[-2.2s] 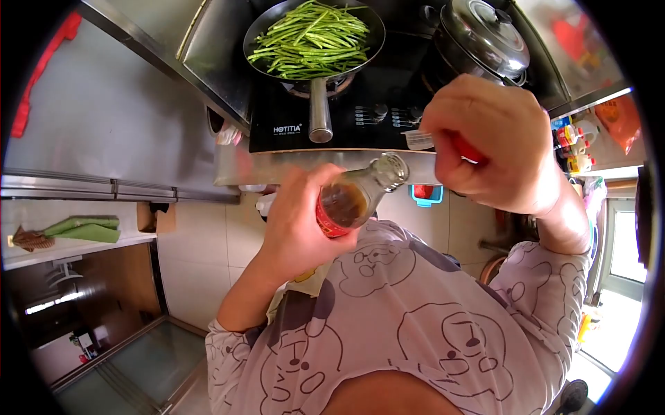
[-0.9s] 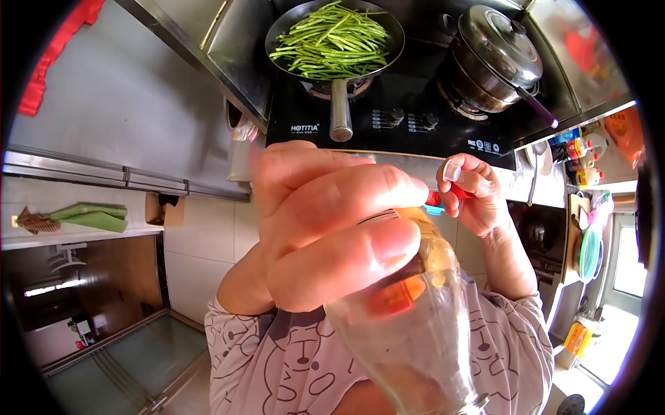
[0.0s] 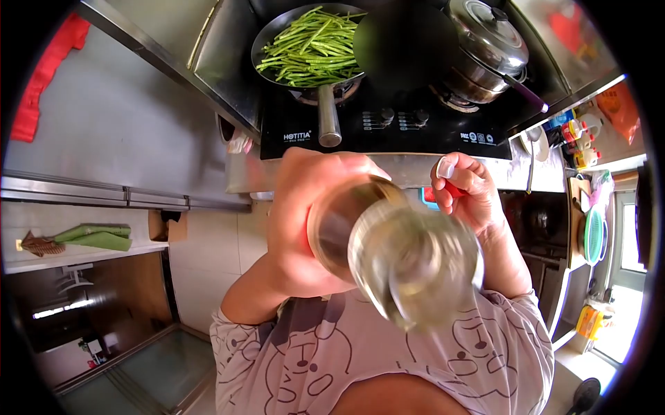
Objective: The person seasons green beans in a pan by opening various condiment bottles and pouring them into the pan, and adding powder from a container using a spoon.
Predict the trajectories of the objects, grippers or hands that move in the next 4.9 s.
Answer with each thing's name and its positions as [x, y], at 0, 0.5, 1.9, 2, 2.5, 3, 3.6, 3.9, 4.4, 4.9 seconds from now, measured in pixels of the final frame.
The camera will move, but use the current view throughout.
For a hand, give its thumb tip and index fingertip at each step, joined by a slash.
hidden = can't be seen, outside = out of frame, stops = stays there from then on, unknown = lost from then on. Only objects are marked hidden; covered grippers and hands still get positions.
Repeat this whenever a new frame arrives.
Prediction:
small glass bottle with red and yellow label: [379, 241] [313, 164] [573, 303] [574, 305] [587, 293] [588, 288] [592, 276] [592, 282] [605, 290] [604, 283]
red screw cap of the glass bottle: [455, 189] [445, 199] [605, 334] [603, 335] hidden hidden [624, 284] [620, 287] [625, 286] [626, 280]
clear plastic bottle stopper: [445, 168] [436, 177] [607, 316] [606, 317] [611, 303] [609, 300] [605, 272] hidden hidden hidden
left hand: [401, 254]/[366, 164] [355, 273]/[351, 143] [561, 321]/[582, 287] [563, 322]/[584, 290] [576, 305]/[598, 279] [576, 293]/[601, 274] [581, 299]/[595, 268] [583, 304]/[598, 273] [607, 269]/[600, 300] [603, 300]/[600, 276]
right hand: [448, 169]/[440, 167] [441, 179]/[434, 176] [609, 317]/[614, 316] [607, 318]/[613, 319] [604, 316]/[614, 307] [604, 311]/[612, 303] [616, 291]/[629, 274] [612, 301]/[624, 279] [619, 296]/[628, 278] [619, 293]/[627, 266]

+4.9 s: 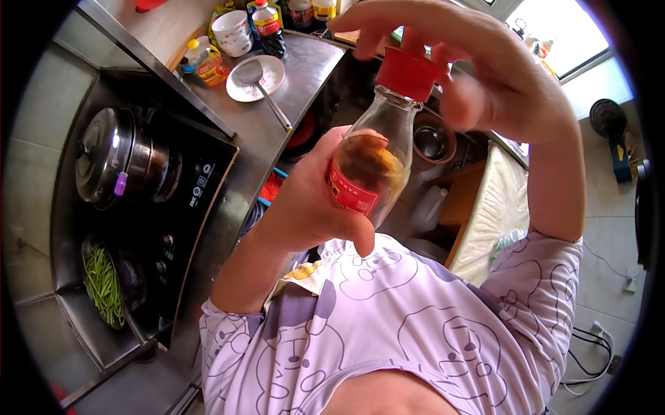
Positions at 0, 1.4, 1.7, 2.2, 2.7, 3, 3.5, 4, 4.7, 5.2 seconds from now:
small glass bottle with red and yellow label: [374, 161] [329, 124] [314, 102] [314, 130] [296, 147] [292, 94] [300, 23] [284, 31] stops
red screw cap of the glass bottle: [406, 74] hidden hidden [325, 74] [295, 98] [293, 53] hidden hidden [282, 19] [282, 19]
left hand: [366, 240]/[377, 140] [387, 174]/[341, 105] [340, 120]/[294, 83] [332, 154]/[295, 100] [314, 159]/[289, 110] [309, 89]/[286, 66] [301, 56]/[275, 46] [281, 84]/[266, 81] [278, 81]/[267, 80] [282, 78]/[274, 77]
right hand: [420, 139]/[367, 50] [317, 5]/[348, 29] [303, 50]/[344, 34] [329, 95]/[315, 51] [287, 106]/[289, 81] [286, 52]/[301, 47] [300, 6]/[308, 3] [282, 19]/[285, 16] [303, 16]/[314, 11] [315, 8]/outside

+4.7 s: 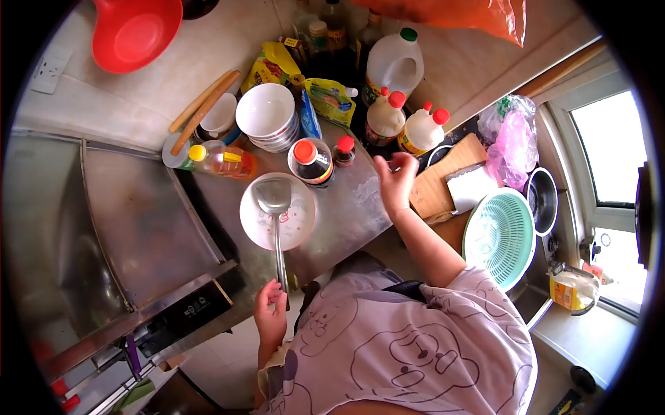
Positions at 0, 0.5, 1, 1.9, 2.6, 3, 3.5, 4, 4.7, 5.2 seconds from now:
white soy sauce jug with yellow label: [422, 132] [424, 130] [456, 211] outside [167, 409] [125, 387] [112, 362] [95, 345] [86, 327] [94, 334]
small red spout cap: [427, 106] [428, 106] [515, 175] outside hidden hidden hidden hidden hidden hidden
left hand: [284, 295]/[274, 281] [290, 296]/[284, 285] [276, 332]/[271, 322] outside outside [162, 404]/[169, 409] [166, 401]/[172, 406] stops
right hand: [377, 158]/[398, 154] [404, 138]/[439, 128] [467, 247]/[461, 192] outside/[210, 413] outside/[152, 405] [138, 400]/[118, 381] [121, 374]/[105, 353] [100, 355]/[92, 337] [89, 335]/[88, 323] [100, 345]/[90, 328]

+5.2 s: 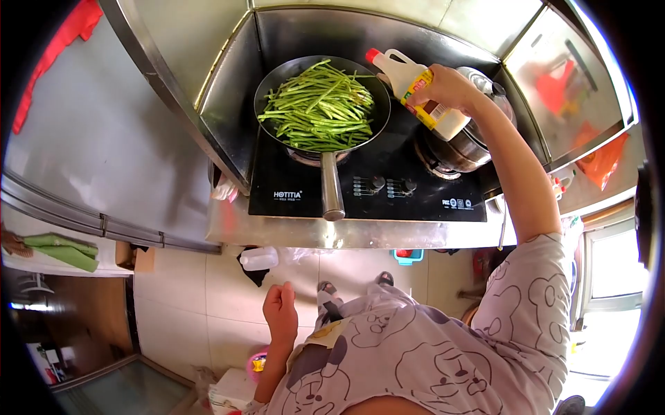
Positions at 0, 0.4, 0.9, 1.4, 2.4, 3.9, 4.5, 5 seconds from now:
white soy sauce jug with yellow label: [421, 93] [417, 113] [400, 113] [430, 106] [558, 289] [568, 225] [559, 210] [557, 212]
small red spout cap: hidden hidden [302, 286] [357, 298] [582, 276] [588, 212] [567, 201] [566, 203]
right hand: [415, 105]/[427, 85] [415, 129]/[423, 99] [395, 130]/[410, 102] [429, 125]/[433, 96] [552, 308]/[564, 275] [565, 233]/[571, 217] [554, 208]/[562, 213] [552, 200]/[554, 193]

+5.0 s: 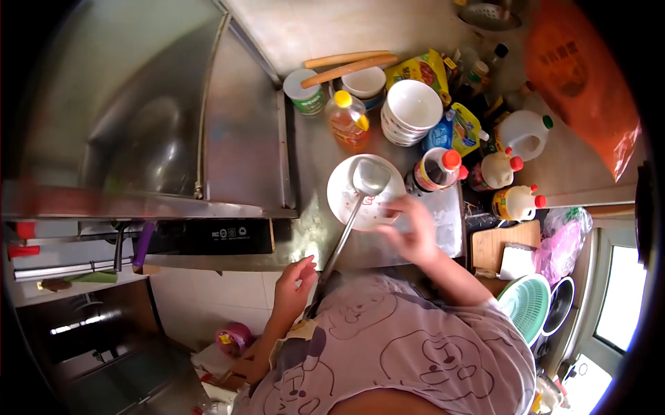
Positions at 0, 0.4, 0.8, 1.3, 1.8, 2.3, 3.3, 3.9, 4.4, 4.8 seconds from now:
clear plastic jar with green label: [306, 93] [306, 93] [301, 85] [292, 96] [300, 236] [256, 339] [176, 349] [156, 339] [140, 324] [138, 315]
translucent round jar lid: [301, 84] [301, 84] [297, 82] [288, 93] [290, 248] [259, 358] [162, 363] [140, 344] [117, 328] [112, 320]
left hand: [314, 276]/[312, 257] [274, 314]/[268, 300] [262, 322]/[257, 310] [255, 311]/[253, 299] [265, 315]/[242, 264] [232, 383]/[239, 321] [169, 357]/[179, 334] [150, 351]/[155, 332] [135, 329]/[139, 313] [132, 302]/[136, 295]
right hand: [377, 225]/[391, 205] [281, 110]/[317, 85] [283, 95]/[312, 68] [279, 109]/[299, 75] [274, 276]/[304, 222] [253, 384]/[263, 332] [172, 377]/[150, 352] [151, 358]/[129, 339] [123, 338]/[111, 330] [121, 333]/[112, 334]

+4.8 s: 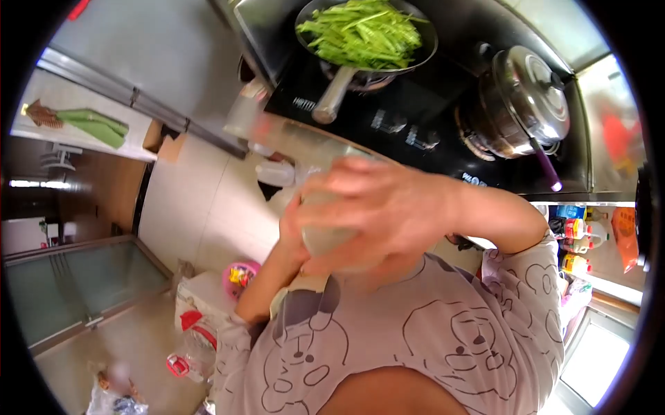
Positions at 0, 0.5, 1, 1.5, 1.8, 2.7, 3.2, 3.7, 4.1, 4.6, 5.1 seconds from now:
clear plastic jar with green label: [327, 226] [240, 223] [204, 205] [211, 165] [191, 163] [179, 147] [182, 142] [193, 135] [202, 118] [250, 77] [263, 65]
translucent round jar lid: [330, 223] [224, 223] [232, 145] [220, 113] [203, 109] [175, 95] [177, 98] [189, 87] [192, 74] hidden hidden
small metal spoon: hidden hidden [213, 192] [215, 151] [181, 152] [160, 128] [160, 126] [183, 105] [216, 105] [274, 39] outside
left hand: [302, 191]/[335, 184] [257, 173]/[284, 180] [166, 163]/[216, 146] [156, 155]/[197, 122] [144, 160]/[182, 120] [119, 170]/[151, 111] [131, 159]/[158, 111] [139, 150]/[166, 99] [146, 147]/[167, 89] [192, 91]/[227, 68] [208, 76]/[246, 58]
right hand: [364, 267]/[326, 266] [253, 262]/[227, 260] [232, 118]/[238, 100] [216, 158]/[209, 147] [216, 155]/[211, 148] [193, 138]/[178, 127] [179, 140]/[171, 127] [207, 126]/[193, 110] [231, 100]/[226, 99] [314, 23]/[306, 26] outside

